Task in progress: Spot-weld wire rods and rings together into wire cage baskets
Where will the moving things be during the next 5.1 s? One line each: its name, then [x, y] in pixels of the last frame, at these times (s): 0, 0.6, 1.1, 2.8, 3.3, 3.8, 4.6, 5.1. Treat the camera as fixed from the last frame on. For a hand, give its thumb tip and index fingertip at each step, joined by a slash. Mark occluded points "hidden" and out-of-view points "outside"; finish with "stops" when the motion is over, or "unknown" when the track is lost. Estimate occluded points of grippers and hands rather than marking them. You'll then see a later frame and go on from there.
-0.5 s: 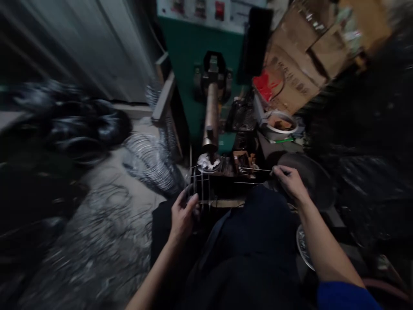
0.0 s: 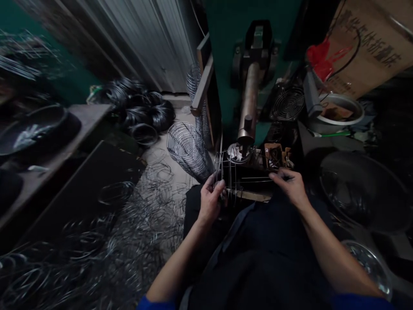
wire cage basket frame: [226, 177] [233, 170] [236, 162] [228, 164] [225, 172] [229, 178] [239, 169] [242, 169]
U-shaped wire rod: [254, 175] [247, 162] [250, 160] hidden hidden hidden hidden hidden
U-shaped wire rod: hidden hidden hidden hidden hidden [305, 164] [257, 170] [258, 166]
left hand: [223, 181]/[219, 171] [230, 169]/[224, 161] [232, 162]/[224, 156] [238, 175]/[230, 162] [231, 192]/[224, 176] [225, 190]/[219, 178] [233, 182]/[224, 172] [235, 179]/[225, 169]
right hand: [270, 174]/[283, 184] [260, 161]/[273, 169] [263, 157]/[276, 164] unknown

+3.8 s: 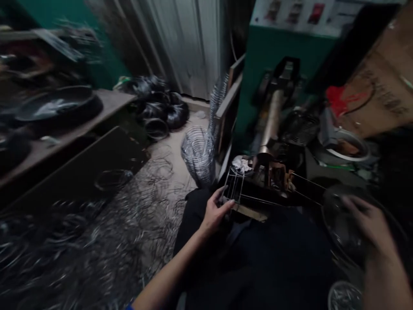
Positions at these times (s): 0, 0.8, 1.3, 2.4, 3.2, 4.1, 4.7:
wire cage basket frame: [237, 189] [248, 183] [251, 182] [256, 185] [239, 228] [251, 185] [254, 182]
U-shaped wire rod: [313, 191] [265, 187] [266, 183] [269, 185] hidden hidden hidden
left hand: [233, 200]/[227, 187] [242, 194]/[233, 182] [244, 192]/[234, 179] [245, 195]/[238, 184] [226, 234]/[225, 211] [246, 189]/[235, 176] [249, 183]/[237, 171]
right hand: [337, 191]/[338, 194] [280, 181]/[289, 193] [282, 178]/[290, 188] [288, 183]/[290, 193] [269, 222]/[264, 211] [274, 179]/[287, 186] [277, 172]/[289, 180]

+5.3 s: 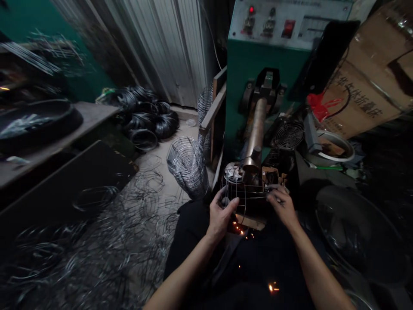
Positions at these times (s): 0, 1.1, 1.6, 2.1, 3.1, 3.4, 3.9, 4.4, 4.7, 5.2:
wire cage basket frame: [244, 193] [245, 187] [250, 197] [250, 261] [244, 252] [247, 251] [247, 245] [249, 247] [243, 243] [246, 248]
left hand: [238, 200]/[228, 187] [236, 182]/[228, 175] [230, 204]/[230, 201] [239, 223]/[242, 216] [227, 204]/[230, 203] [230, 194]/[232, 193] [230, 187]/[231, 188] [231, 187]/[231, 190] [230, 186]/[229, 190] [230, 196]/[232, 198]
right hand: [268, 195]/[269, 200] [259, 179]/[263, 186] [277, 197]/[281, 188] [254, 218]/[250, 214] [257, 204]/[254, 197] [259, 196]/[255, 192] [259, 190]/[254, 189] [259, 189]/[255, 192] [258, 189]/[256, 190] [265, 199]/[260, 195]

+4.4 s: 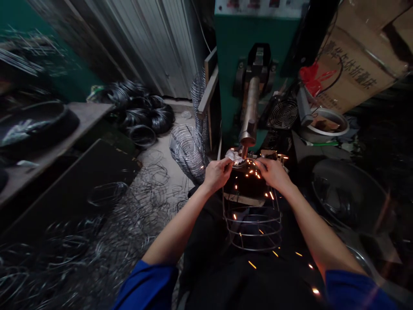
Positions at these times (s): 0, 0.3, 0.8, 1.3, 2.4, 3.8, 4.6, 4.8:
wire cage basket frame: [252, 211] [246, 209] [249, 213] [260, 228] [259, 222] [247, 217] [252, 211] [252, 211]
left hand: [232, 164]/[232, 167] [231, 163]/[230, 167] [232, 172]/[233, 174] [242, 193]/[244, 196] [241, 190]/[241, 194] [236, 175]/[234, 179] [234, 164]/[232, 170] [233, 163]/[232, 169]
right hand: [257, 162]/[254, 166] [256, 163]/[255, 166] [263, 172]/[258, 169] [280, 203]/[270, 195] [275, 195]/[275, 196] [254, 175]/[252, 176] [253, 162]/[249, 163] [252, 161]/[250, 163]

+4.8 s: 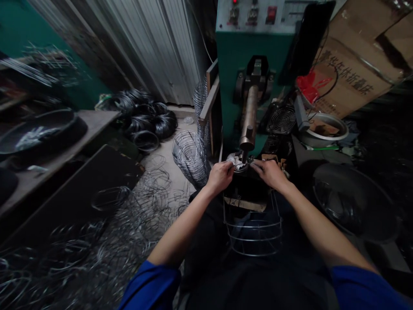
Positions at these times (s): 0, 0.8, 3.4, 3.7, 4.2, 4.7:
wire cage basket frame: [252, 215] [251, 214] [236, 190] [238, 187] [234, 177] [230, 174]
bent wire rod: hidden hidden hidden [244, 182] [239, 173] [234, 169]
left hand: [234, 168]/[232, 174] [234, 168]/[233, 173] [234, 205]/[220, 190] [235, 201]/[220, 188] [229, 192]/[215, 180] [225, 187]/[211, 175]

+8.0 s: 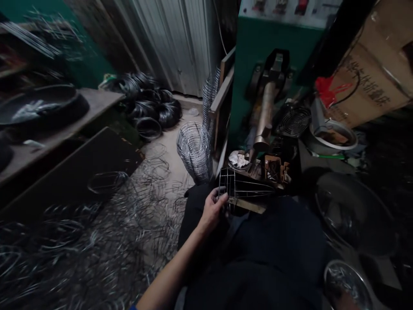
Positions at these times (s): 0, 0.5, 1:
left hand: [228, 194]/[226, 189] [227, 187]/[224, 183] [226, 183]/[224, 181]

